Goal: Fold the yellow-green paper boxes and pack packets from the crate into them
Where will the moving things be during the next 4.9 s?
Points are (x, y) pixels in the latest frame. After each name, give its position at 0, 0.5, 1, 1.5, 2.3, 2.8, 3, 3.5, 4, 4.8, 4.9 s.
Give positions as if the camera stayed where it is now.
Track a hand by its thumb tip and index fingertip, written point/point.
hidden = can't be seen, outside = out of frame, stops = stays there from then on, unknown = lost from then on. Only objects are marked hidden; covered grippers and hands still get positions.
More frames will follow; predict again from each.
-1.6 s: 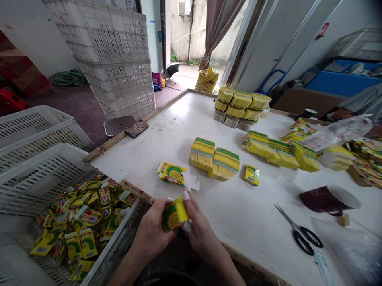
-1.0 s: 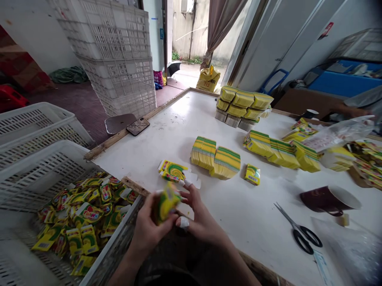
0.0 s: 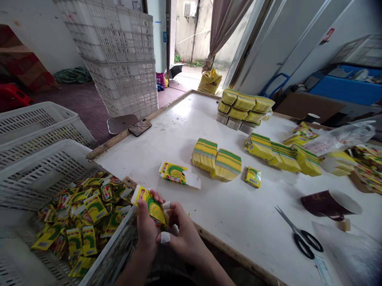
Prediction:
yellow-green paper box: (150, 206) (174, 201) (179, 212) (185, 220) (177, 209) (132, 199) hidden hidden hidden hidden hidden
yellow-green paper box: (174, 172) (174, 172) (174, 172) (174, 172) (174, 172) (174, 172) (174, 172) (153, 197) (167, 205) (181, 219) (185, 220)
left hand: (137, 203)/(154, 195) (153, 207)/(157, 181) (184, 222)/(176, 192) (183, 228)/(188, 204) (180, 219)/(174, 193) (123, 197)/(131, 184) (99, 201)/(132, 187) (141, 200)/(157, 185) (158, 203)/(161, 190) (187, 228)/(180, 197) (186, 228)/(184, 198)
right hand: (158, 236)/(164, 209) (193, 203)/(187, 204) (194, 199)/(197, 181) (189, 205)/(178, 193) (187, 217)/(176, 211) (182, 195)/(185, 177) (183, 182)/(181, 169) (162, 217)/(170, 189) (169, 219)/(175, 205) (192, 209)/(192, 190) (190, 206)/(182, 194)

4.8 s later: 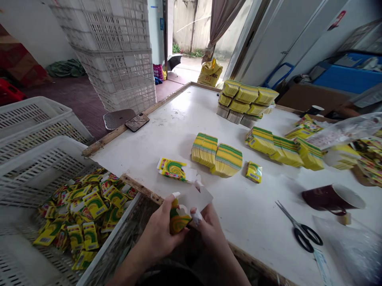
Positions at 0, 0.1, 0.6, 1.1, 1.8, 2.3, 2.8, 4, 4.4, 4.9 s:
yellow-green paper box: (180, 218) (184, 218) (181, 214) (179, 210) (171, 204) hidden hidden hidden hidden hidden
yellow-green paper box: (173, 169) (173, 169) (173, 169) (173, 169) (173, 169) (172, 169) (148, 199) (181, 216) (179, 208) (176, 207)
left hand: (186, 225)/(179, 194) (186, 226)/(183, 196) (179, 219)/(177, 193) (178, 219)/(176, 193) (171, 215)/(168, 189) (112, 197)/(131, 189) (133, 197)/(152, 186) (186, 223)/(181, 193) (180, 220)/(180, 193) (178, 218)/(173, 190)
right hand: (191, 207)/(191, 188) (189, 204)/(181, 191) (185, 217)/(180, 195) (186, 221)/(180, 212) (176, 216)/(179, 186) (186, 181)/(181, 168) (161, 226)/(163, 196) (184, 204)/(175, 190) (181, 216)/(176, 192) (186, 215)/(177, 206)

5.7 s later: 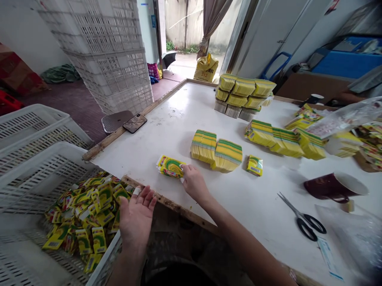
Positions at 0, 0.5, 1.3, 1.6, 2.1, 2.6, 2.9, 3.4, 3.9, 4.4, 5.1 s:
yellow-green paper box: (171, 166) (149, 200) (172, 208) (183, 212) (181, 205) (177, 206) (168, 206) (177, 209) (183, 213) (177, 203) (93, 200)
left hand: (121, 194)/(140, 187) (140, 197)/(151, 186) (178, 228)/(170, 185) (188, 220)/(181, 192) (178, 213)/(175, 190) (178, 211)/(178, 195) (168, 204)/(163, 193) (183, 233)/(176, 189) (178, 220)/(180, 195) (177, 212)/(171, 190) (102, 211)/(126, 190)
right hand: (184, 179)/(180, 167) (170, 219)/(169, 197) (189, 206)/(180, 207) (186, 197)/(185, 184) (188, 209)/(182, 188) (183, 220)/(176, 229) (174, 216)/(178, 203) (184, 219)/(173, 212) (188, 202)/(177, 192) (189, 209)/(179, 195) (184, 185)/(186, 166)

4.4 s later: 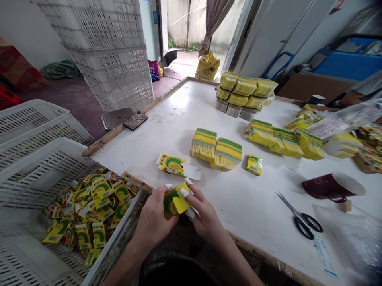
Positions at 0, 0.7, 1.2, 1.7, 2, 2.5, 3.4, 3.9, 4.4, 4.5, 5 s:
yellow-green paper box: (177, 200) (93, 196) hidden hidden hidden hidden hidden hidden hidden hidden hidden
yellow-green paper box: (172, 164) (172, 164) (171, 164) (152, 194) (178, 192) (175, 200) (179, 198) (176, 197) hidden hidden hidden
left hand: (176, 209)/(170, 187) (102, 206)/(125, 186) (144, 188)/(151, 182) (132, 195)/(154, 183) (165, 192)/(162, 184) (182, 211)/(175, 186) (174, 208)/(173, 187) (175, 210)/(171, 186) (116, 195)/(130, 186) (130, 193)/(140, 184) (155, 191)/(158, 182)
right hand: (188, 206)/(179, 192) (184, 182)/(186, 164) (183, 176)/(182, 160) (159, 220)/(166, 196) (183, 197)/(183, 195) (189, 201)/(194, 179) (187, 201)/(180, 184) (184, 208)/(180, 192) (183, 175)/(181, 162) (184, 176)/(180, 163) (183, 184)/(181, 171)

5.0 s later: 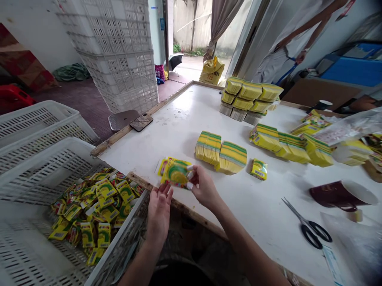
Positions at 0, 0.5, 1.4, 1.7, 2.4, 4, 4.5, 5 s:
yellow-green paper box: (175, 172) (160, 198) (182, 190) (179, 202) (188, 208) hidden hidden hidden
yellow-green paper box: hidden (180, 167) (180, 167) (180, 167) (180, 167) (176, 170) (168, 192) (176, 196)
left hand: (161, 192)/(163, 183) (151, 198)/(164, 184) (164, 204)/(155, 173) (189, 214)/(181, 188) (186, 221)/(189, 194) (150, 189)/(156, 182) unknown
right hand: (188, 186)/(186, 173) (174, 212)/(178, 197) (195, 197)/(191, 201) (194, 202)/(196, 187) (185, 212)/(180, 188) (185, 187)/(185, 170) (173, 210)/(176, 197) (193, 197)/(185, 197)

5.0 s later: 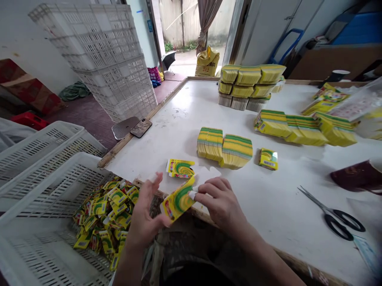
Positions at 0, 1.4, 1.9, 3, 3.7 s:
yellow-green paper box: (179, 199) (191, 200) (187, 204) hidden hidden
yellow-green paper box: (181, 168) (181, 168) (181, 168) (152, 205) (183, 204)
left hand: (171, 215)/(162, 176) (190, 211)/(184, 191) (189, 214)/(182, 192) (144, 200)/(159, 193) (190, 223)/(181, 185)
right hand: (197, 199)/(189, 200) (199, 204)/(191, 186) (195, 211)/(190, 203) (167, 231)/(171, 200) (199, 204)/(193, 203)

